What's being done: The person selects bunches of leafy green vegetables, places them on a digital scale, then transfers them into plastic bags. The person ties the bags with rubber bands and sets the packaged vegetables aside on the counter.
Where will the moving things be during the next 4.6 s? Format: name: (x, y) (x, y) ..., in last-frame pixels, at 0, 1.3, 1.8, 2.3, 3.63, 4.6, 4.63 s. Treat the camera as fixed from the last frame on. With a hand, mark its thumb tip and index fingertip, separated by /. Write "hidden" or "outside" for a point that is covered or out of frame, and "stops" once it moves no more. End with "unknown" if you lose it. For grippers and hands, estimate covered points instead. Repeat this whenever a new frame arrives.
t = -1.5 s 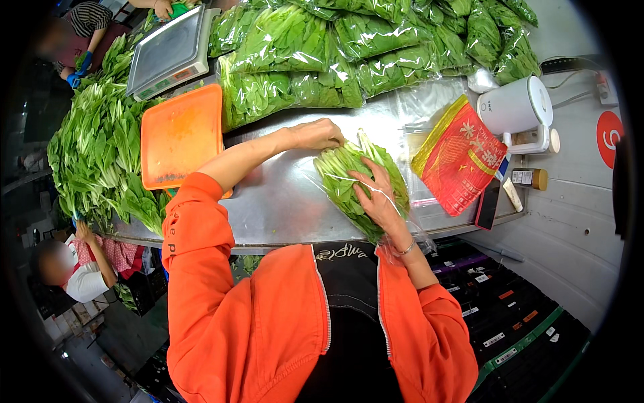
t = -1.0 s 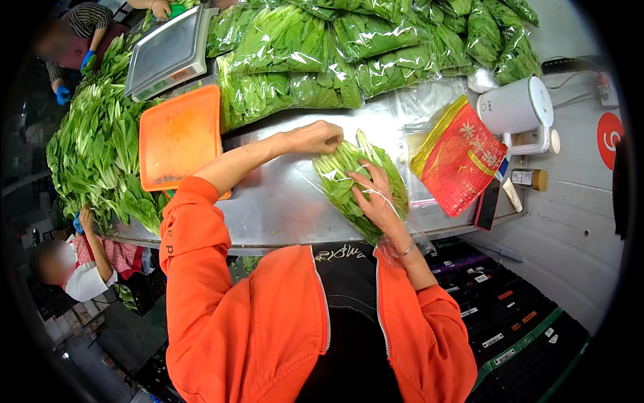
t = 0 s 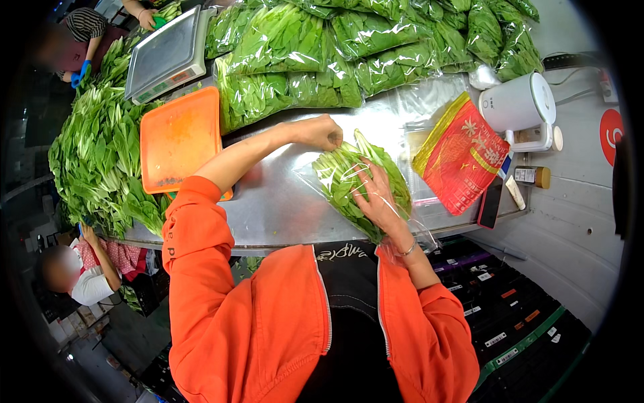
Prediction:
clear plastic bag of leafy greens: (362, 186) (359, 185) (349, 163) (349, 163) (339, 159) (347, 183) (345, 180)
left hand: (333, 147)/(336, 145) (325, 141)/(328, 137) (292, 137)/(285, 121) (308, 168)/(300, 163) (312, 218)/(313, 222) (261, 228)/(276, 206) (265, 232)/(280, 214)
right hand: (356, 191)/(357, 168) (363, 206)/(368, 175) (478, 240)/(472, 240) (411, 206)/(414, 192) (389, 199)/(388, 202) (464, 162)/(458, 163) (457, 174)/(452, 175)

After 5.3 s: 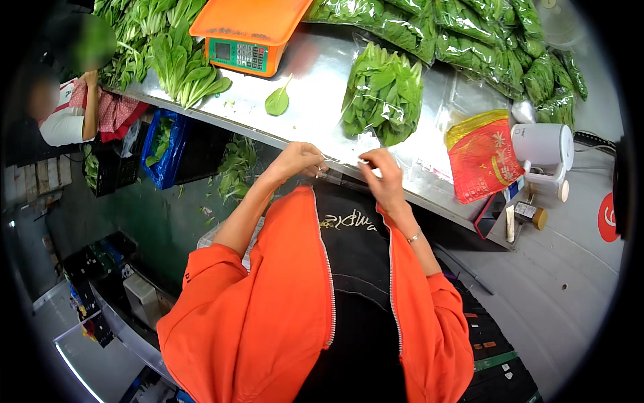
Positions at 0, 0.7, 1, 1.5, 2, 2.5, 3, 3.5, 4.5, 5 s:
clear plastic bag of leafy greens: (382, 97) (382, 96) (385, 96) (385, 96) (385, 96) (388, 95) (380, 99) (379, 94) (380, 85) (374, 80)
oval green leaf with thin stem: (277, 101) (277, 101) (277, 101) (172, 109) hidden hidden hidden hidden hidden hidden
left hand: (322, 158)/(322, 160) (326, 156)/(326, 160) (301, 125)/(292, 122) (182, 107)/(174, 105) (328, 136)/(340, 131) (345, 101)/(347, 100) (336, 107)/(337, 105) (359, 71)/(359, 72) (360, 53)/(355, 55) (357, 51)/(349, 54)
right hand: (364, 164)/(367, 158) (367, 215)/(372, 212) (418, 269)/(419, 266) (391, 220)/(392, 223) (410, 168)/(407, 158) (429, 141)/(426, 144) (423, 114)/(416, 103) (431, 96)/(421, 85) (415, 84)/(412, 92) (397, 74)/(417, 67)

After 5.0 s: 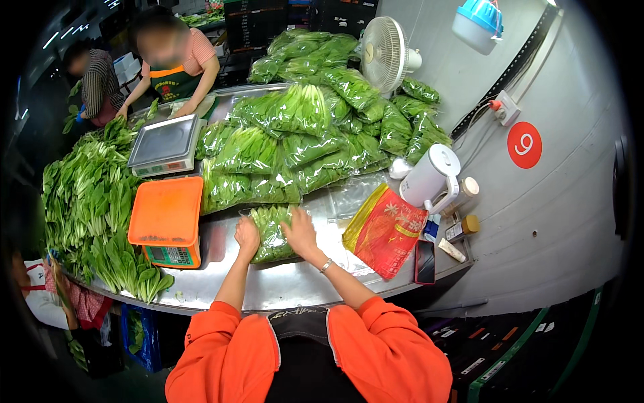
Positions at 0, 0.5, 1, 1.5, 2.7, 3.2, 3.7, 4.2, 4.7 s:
clear plastic bag of leafy greens: (274, 234) (293, 252) (301, 251) (423, 109) hidden hidden hidden hidden hidden
red and yellow rice bag: (385, 231) (385, 231) (385, 231) (385, 231) (309, 258) (291, 259) stops
large bunch of bok choy: hidden hidden hidden hidden (118, 267) (118, 267) (120, 259) (117, 260) (126, 252)
left hand: (251, 218)/(248, 222) (287, 220)/(277, 222) (277, 252)/(261, 239) (363, 388)/(425, 257) outside (78, 305)/(71, 299) (121, 271)/(111, 276) (117, 268)/(118, 265) (129, 269)/(124, 261)
right hand: (283, 223)/(295, 208) (298, 214)/(282, 224) (314, 241)/(336, 219) (425, 112)/(448, 108) (290, 249)/(284, 240) (172, 304)/(170, 301) (145, 293)/(145, 290) (127, 278)/(129, 271) (135, 272)/(137, 266)

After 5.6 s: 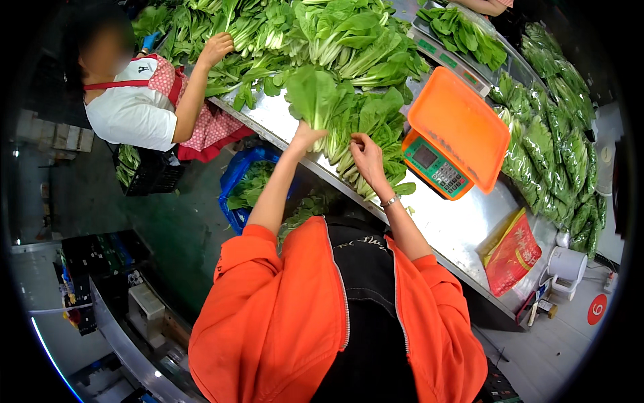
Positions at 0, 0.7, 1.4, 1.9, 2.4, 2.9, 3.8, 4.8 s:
large bunch of bok choy: (330, 109) (333, 117) (337, 117) (335, 116) (333, 116) (329, 119) (400, 79) (455, 110)
left hand: (327, 133)/(318, 122) (339, 146)/(337, 136) (340, 144)/(341, 137) (329, 137)/(332, 134) (319, 138)/(325, 135) (312, 140)/(318, 136) (402, 133)/(403, 117) (444, 111)/(421, 118)
right hand: (353, 144)/(354, 136) (355, 142)/(354, 138) (364, 145)/(361, 145) (335, 154)/(346, 153) (334, 135)/(340, 139) (331, 146)/(345, 141) (422, 134)/(425, 134) (476, 144)/(477, 155)

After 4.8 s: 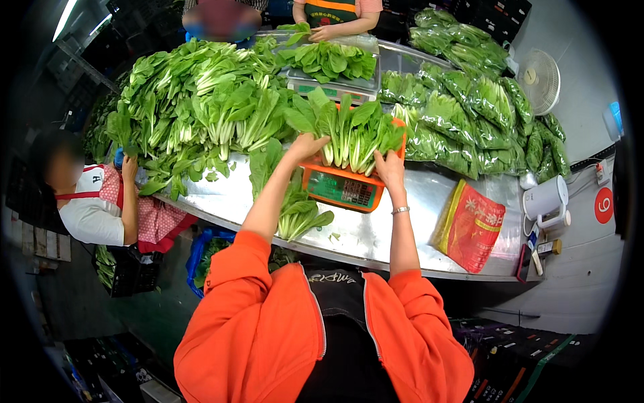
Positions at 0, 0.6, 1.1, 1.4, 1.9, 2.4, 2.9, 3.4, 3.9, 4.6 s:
long green leaf: hidden hidden hidden hidden (286, 144) (175, 242) hidden hidden hidden hidden
broad-leaved bok choy head: (267, 166) (267, 166) (267, 166) (267, 166) (267, 166) (267, 166) (267, 180) (215, 176) (312, 95) (358, 119)
left hand: (330, 138)/(315, 153) (328, 130)/(310, 144) (334, 131)/(321, 127) (331, 141)/(326, 130) (320, 154)/(313, 151) (193, 225)/(191, 226) (268, 210)/(256, 204) (229, 204)/(231, 199) (315, 146)/(307, 133) (263, 181)/(250, 169)
right hand: (374, 150)/(384, 158) (375, 148)/(384, 157) (376, 155)/(391, 159) (335, 147)/(348, 142) (331, 151)/(343, 142) (332, 149)/(346, 142) (272, 228)/(275, 218) (271, 225)/(274, 216) (272, 230)/(276, 227) (438, 219)/(457, 219)

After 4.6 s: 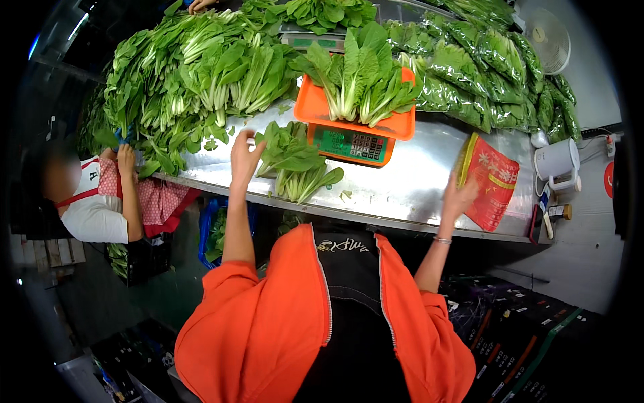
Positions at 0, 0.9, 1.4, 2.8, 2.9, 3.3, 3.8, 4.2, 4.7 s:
red and yellow rice bag: (487, 181) (439, 164) stops
large bunch of bok choy: (360, 88) (360, 88) (360, 88) (350, 81) (352, 81) (359, 77) (378, 64) (446, 143) (443, 161)
broad-leaved bok choy head: (360, 71) (360, 71) (360, 71) (360, 71) (360, 71) (369, 69) (384, 58) (454, 140) (451, 155)
small bok choy stalk: (287, 153) (228, 113) (312, 76) hidden hidden hidden hidden hidden hidden
left hand: (265, 142)/(251, 132) (268, 142)/(266, 138) (308, 106)/(291, 101) (309, 89)/(307, 96) (312, 83)/(311, 92) (353, 72)/(330, 75) (375, 80)/(362, 71) (440, 155)/(426, 144) (441, 174)/(424, 164)
right hand: (452, 174)/(472, 174) (415, 176)/(422, 170) (420, 179)/(423, 175) (408, 117)/(413, 118) (406, 110)/(405, 114) (382, 88)/(384, 86) (383, 87)/(383, 80) (446, 163)/(444, 155) (445, 178)/(445, 175)

